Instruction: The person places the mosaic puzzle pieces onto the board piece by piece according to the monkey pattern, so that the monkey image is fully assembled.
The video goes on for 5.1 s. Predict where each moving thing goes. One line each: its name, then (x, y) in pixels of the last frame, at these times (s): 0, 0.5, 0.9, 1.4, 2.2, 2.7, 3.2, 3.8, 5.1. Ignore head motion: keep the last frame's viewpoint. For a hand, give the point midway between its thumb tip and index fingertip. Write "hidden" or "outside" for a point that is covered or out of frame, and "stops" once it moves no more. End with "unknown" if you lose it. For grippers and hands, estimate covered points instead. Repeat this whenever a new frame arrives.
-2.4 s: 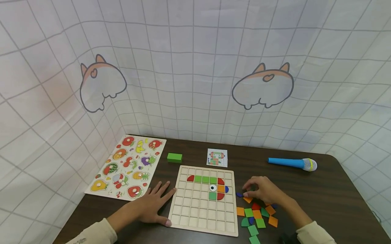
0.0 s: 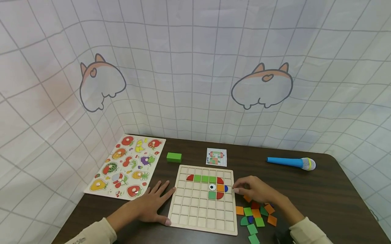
blue semicircle tile: (235, 190) (217, 184) (198, 182) (184, 182) stops
right hand: (231, 187) (213, 184) (196, 181) (183, 181) (182, 181) (185, 180) (225, 181) (241, 193) (243, 194)

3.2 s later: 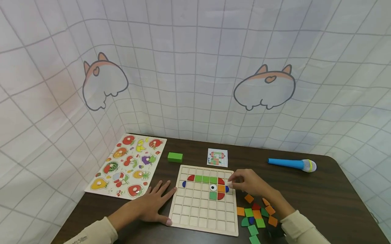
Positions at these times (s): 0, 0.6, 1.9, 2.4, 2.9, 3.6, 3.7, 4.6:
orange square tile: (249, 199) (248, 197) (249, 197) (240, 192) (214, 184) (196, 184) (195, 184) (190, 184)
right hand: (227, 182) (242, 194) (244, 195) (234, 188) (210, 184) (195, 182) (194, 182) (190, 183)

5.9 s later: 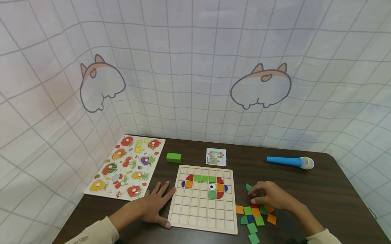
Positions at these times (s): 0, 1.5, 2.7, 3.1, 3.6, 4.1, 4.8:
red quarter-circle tile: (255, 205) (255, 200) (244, 192) (218, 188) (200, 189) (193, 190) (189, 192)
right hand: (246, 195) (249, 196) (237, 188) (215, 185) (198, 188) (191, 190) (187, 192)

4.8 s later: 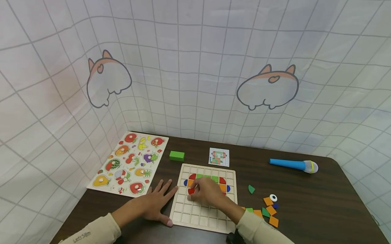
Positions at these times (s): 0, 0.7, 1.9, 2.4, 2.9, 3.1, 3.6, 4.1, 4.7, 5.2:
light green square tile: (250, 210) (250, 210) (250, 210) (250, 210) (250, 212) (250, 210) (249, 208) (250, 206) (229, 195) (204, 193)
right hand: (189, 191) (191, 189) (217, 183) (243, 196) (246, 207) (245, 207) (243, 204) (241, 202) (221, 194) (202, 190)

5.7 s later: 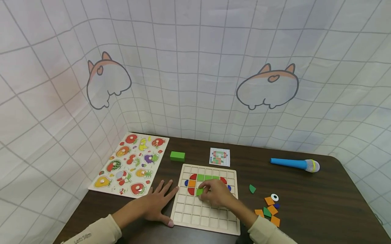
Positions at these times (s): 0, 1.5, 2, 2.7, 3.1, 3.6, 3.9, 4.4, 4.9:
round white eye tile: (275, 197) (275, 197) (275, 197) (275, 196) (277, 197) (263, 186) (241, 182) (214, 180) (202, 183)
right hand: (198, 190) (206, 185) (257, 188) (270, 193) (270, 195) (256, 186) (236, 182) (211, 178) (200, 180)

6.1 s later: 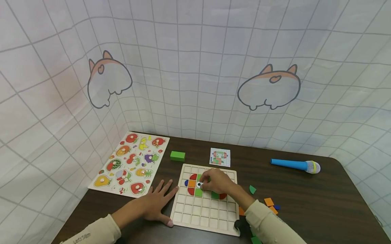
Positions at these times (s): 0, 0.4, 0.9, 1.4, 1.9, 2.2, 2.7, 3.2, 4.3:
orange square tile: (242, 211) (242, 211) (242, 211) (243, 211) (244, 211) (243, 211) (245, 207) (224, 200) (197, 201)
right hand: (200, 182) (213, 177) (236, 198) (238, 207) (238, 208) (238, 208) (238, 204) (218, 199) (197, 200)

